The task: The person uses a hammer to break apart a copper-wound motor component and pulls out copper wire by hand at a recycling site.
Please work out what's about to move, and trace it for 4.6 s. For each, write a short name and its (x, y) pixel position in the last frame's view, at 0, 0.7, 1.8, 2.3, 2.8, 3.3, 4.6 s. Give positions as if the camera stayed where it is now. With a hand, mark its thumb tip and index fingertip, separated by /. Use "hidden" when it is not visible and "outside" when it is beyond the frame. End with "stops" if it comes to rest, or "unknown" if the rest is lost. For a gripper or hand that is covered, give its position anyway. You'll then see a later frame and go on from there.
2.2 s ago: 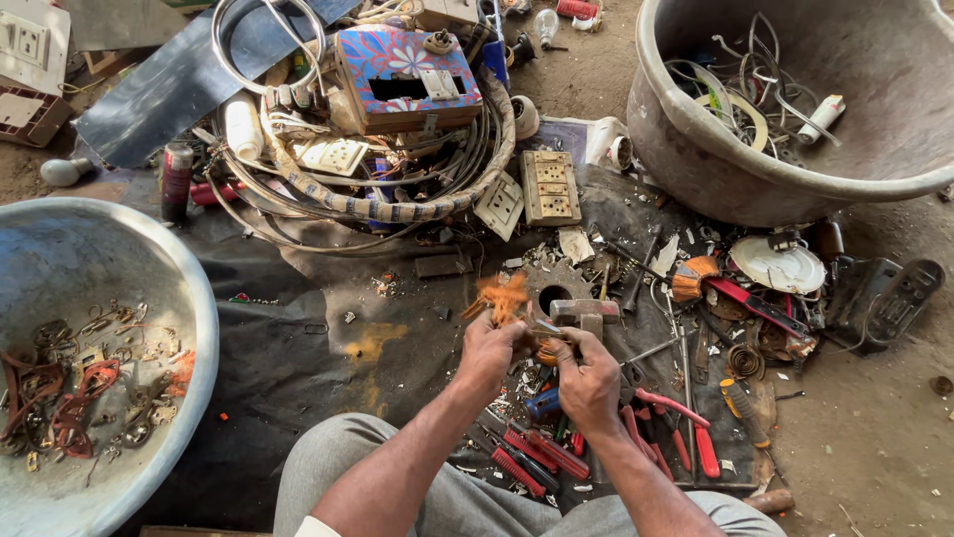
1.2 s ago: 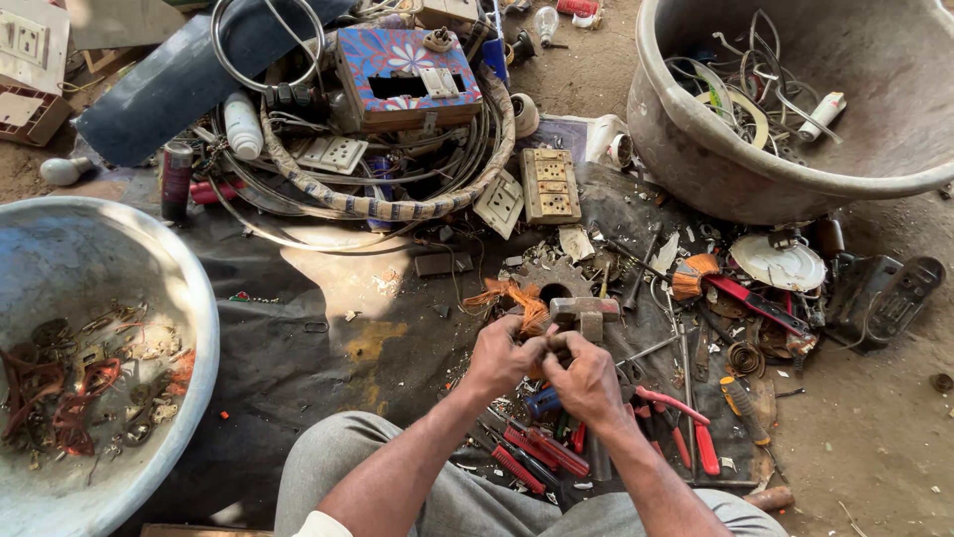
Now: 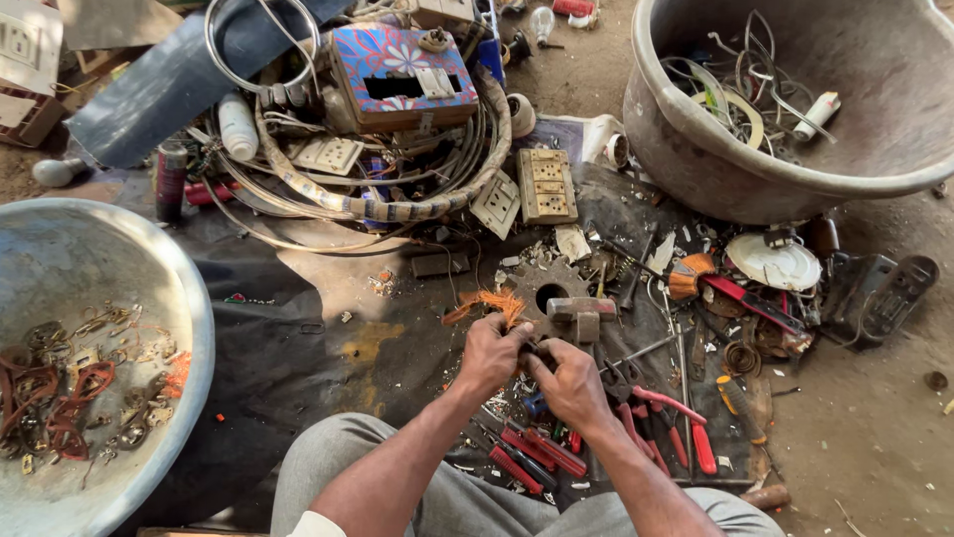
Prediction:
copper wire coil component: (507, 310) (508, 312) (505, 303) (492, 317) (530, 316) (517, 320) (520, 315)
hammer: (584, 315) (584, 315) (584, 315) (584, 315) (584, 315) (585, 316) (569, 286)
left hand: (523, 324)/(523, 331) (524, 324)/(533, 329) (521, 313)/(517, 314) (471, 286)/(480, 287) (467, 276)/(463, 298) (516, 320)/(518, 325) (513, 333)/(495, 296)
right hand: (528, 357)/(532, 355) (548, 341)/(550, 352) (532, 359)/(541, 347) (551, 355)/(558, 339) (556, 343)/(550, 343) (583, 334)/(591, 318) (571, 352)/(591, 310)

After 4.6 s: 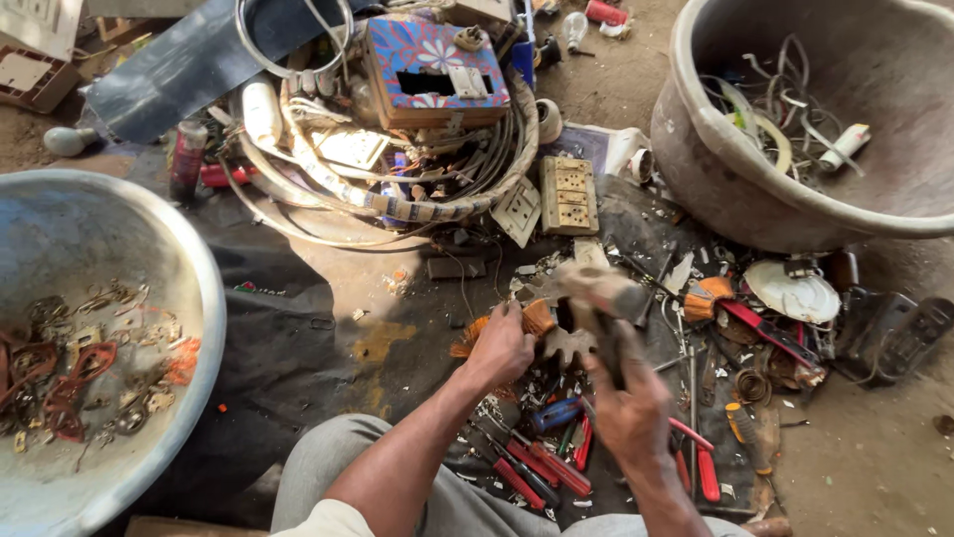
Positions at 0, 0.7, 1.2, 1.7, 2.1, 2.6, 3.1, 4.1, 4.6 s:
copper wire coil component: (535, 318) (534, 312) (530, 317) (537, 315) (533, 317) (537, 302) (552, 348) (551, 334) (522, 311)
hammer: (595, 294) (570, 319) (551, 321) (576, 287) (574, 306) (589, 349) (596, 338) (596, 338) (584, 351)
left hand: (528, 335)/(511, 297) (523, 344)/(509, 299) (524, 348)/(519, 312) (524, 347)/(519, 318) (533, 339)/(515, 301) (530, 316)/(526, 307) (555, 341)/(559, 331) (549, 346)/(547, 329) (521, 323)/(513, 309)
right hand: (591, 361)/(615, 320) (580, 387)/(604, 352) (567, 381)/(588, 343) (579, 356)/(598, 323) (577, 374)/(595, 345) (592, 394)/(611, 375) (578, 346)/(570, 341) (584, 341)/(580, 334) (575, 405)/(606, 403)

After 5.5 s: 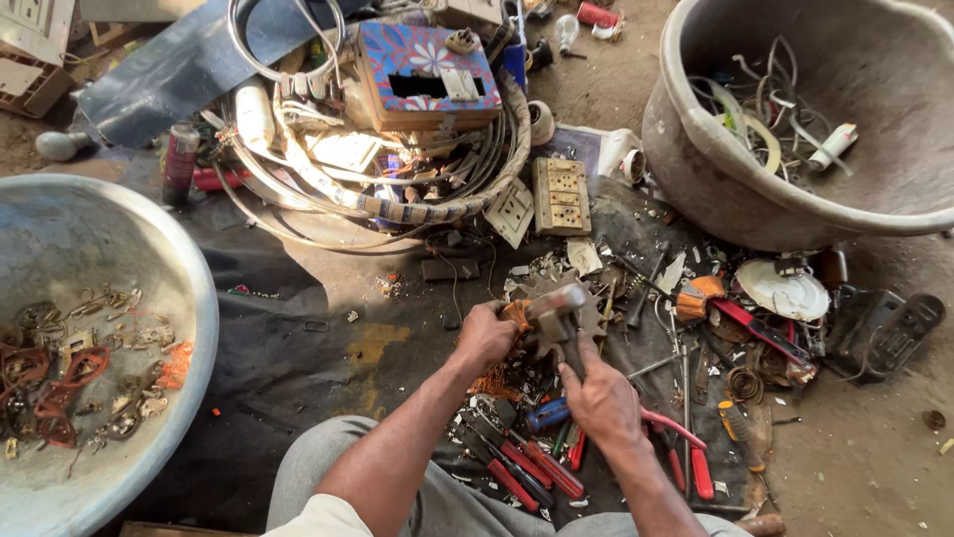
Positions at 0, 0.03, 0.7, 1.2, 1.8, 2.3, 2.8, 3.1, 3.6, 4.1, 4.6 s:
copper wire coil component: (516, 315) (517, 317) (520, 316) (527, 320) (516, 327) (519, 328) (527, 319) (519, 327) (519, 321) (540, 352) (529, 350)
hammer: (556, 307) (562, 304) (568, 294) (588, 297) (554, 314) (554, 308) (593, 296) (558, 317) (571, 314) (595, 322) (595, 322)
left hand: (516, 322)/(509, 306) (517, 320)/(510, 306) (519, 328)/(511, 306) (515, 343)/(522, 332) (512, 345)/(520, 336) (518, 346)/(524, 335) (517, 324)/(509, 319) (515, 323)/(505, 322) (519, 326)/(512, 313) (541, 354)/(546, 346) (527, 320)/(531, 321)
right hand: (570, 359)/(584, 322) (570, 362)/(585, 325) (576, 358)/(599, 322) (586, 364)/(611, 332) (569, 368)/(590, 329) (569, 368)/(589, 327) (585, 366)/(607, 330) (573, 374)/(594, 336) (572, 378)/(583, 361) (562, 362)/(562, 339) (569, 353)/(571, 344)

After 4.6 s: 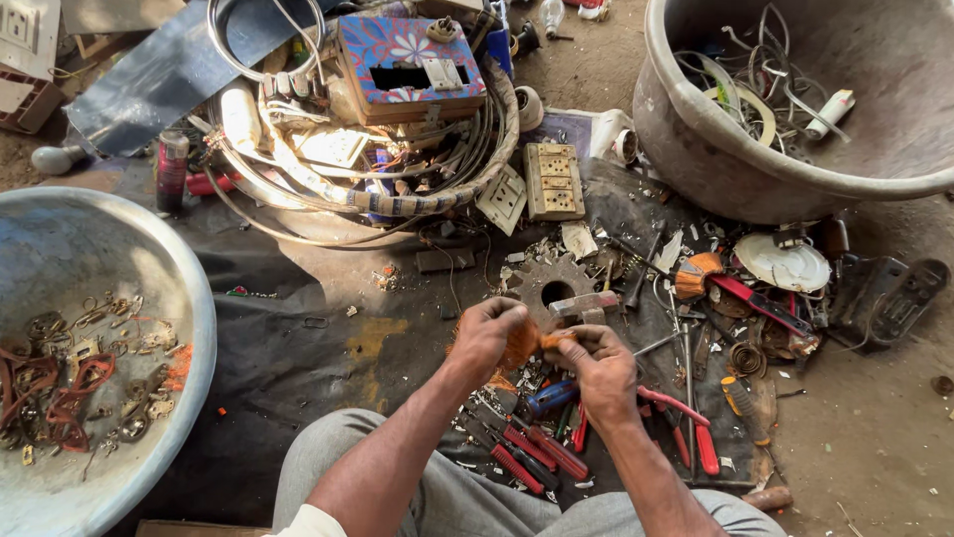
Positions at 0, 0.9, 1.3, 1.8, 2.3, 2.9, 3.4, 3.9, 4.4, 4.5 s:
copper wire coil component: (525, 342) (522, 341) (540, 351) (532, 345) (531, 349) (530, 354) (529, 375) (522, 353) (534, 373) (541, 359)
left hand: (522, 311)/(526, 313) (526, 312)/(532, 316) (538, 329)/(540, 330) (532, 323)/(536, 326) (539, 326)/(540, 326) (529, 329)/(537, 335) (535, 343)/(550, 332) (525, 304)/(514, 292) (544, 345)/(540, 321) (546, 336)/(537, 315)
right hand: (565, 342)/(567, 334) (546, 359)/(550, 355) (561, 347)/(560, 341) (558, 349)/(555, 339) (547, 355)/(546, 342) (553, 352)/(555, 336) (556, 346)/(558, 336) (555, 346)/(562, 341) (559, 358)/(559, 323) (557, 356)/(556, 328)

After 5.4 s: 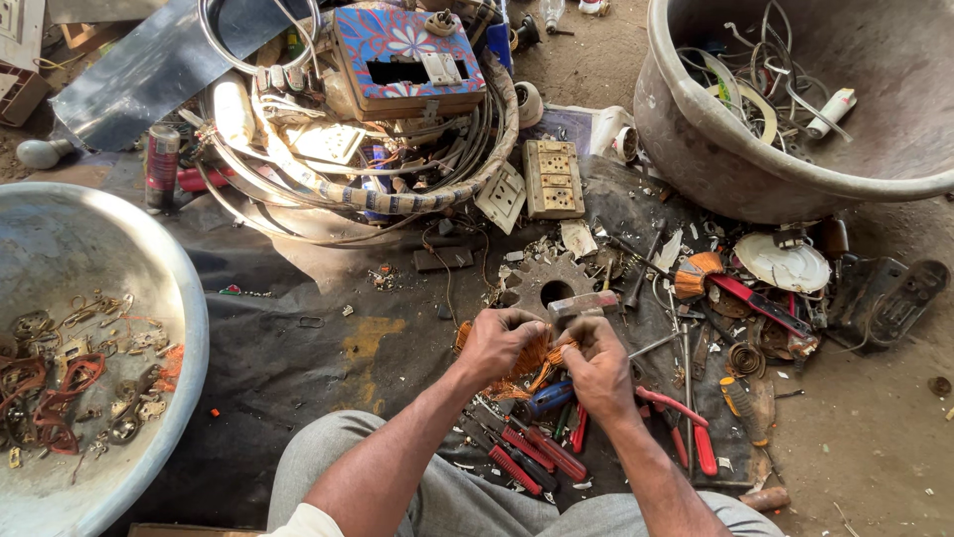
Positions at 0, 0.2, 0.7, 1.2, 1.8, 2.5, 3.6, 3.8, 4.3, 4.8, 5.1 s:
left hand: (539, 328)/(543, 327) (540, 329)/(542, 330) (545, 333)/(550, 329) (535, 325)/(540, 323) (536, 325)/(540, 324) (547, 328)/(531, 314) (528, 312)/(528, 297) (537, 327)/(542, 308) (536, 326)/(537, 304) (527, 317)/(530, 318) (537, 330)/(534, 316)
right hand: (564, 346)/(567, 330) (554, 348)/(554, 321) (554, 347)/(556, 336) (551, 348)/(554, 343) (553, 345)/(557, 343) (549, 351)/(551, 321) (545, 352)/(551, 338) (551, 345)/(558, 319) (554, 345)/(553, 339) (563, 336)/(555, 336) (561, 336)/(552, 334)

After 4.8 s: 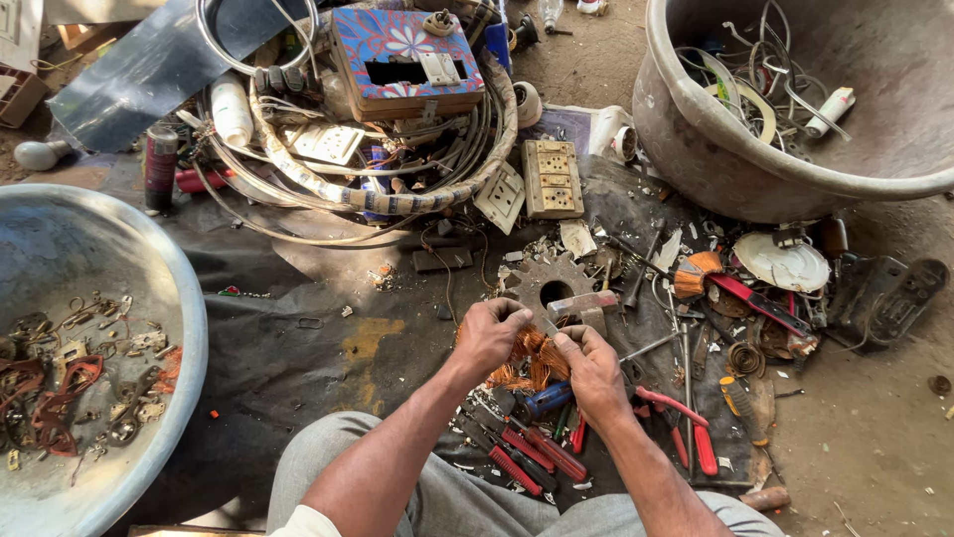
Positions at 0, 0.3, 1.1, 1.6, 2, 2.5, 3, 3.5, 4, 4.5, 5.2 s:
left hand: (527, 318)/(530, 318) (537, 330)/(534, 317) (520, 304)/(514, 296) (529, 312)/(531, 323) (536, 327)/(538, 327) (520, 315)/(528, 310) (526, 316)/(532, 303) (535, 319)/(536, 317) (539, 323)/(537, 327) (529, 309)/(533, 311) (558, 354)/(564, 347)
right hand: (562, 337)/(555, 337) (561, 336)/(552, 334) (548, 352)/(556, 321) (546, 349)/(558, 312) (549, 349)/(557, 316) (554, 345)/(559, 326) (558, 344)/(571, 305) (553, 346)/(566, 309) (554, 347)/(559, 317) (546, 352)/(547, 341) (559, 343)/(557, 347)

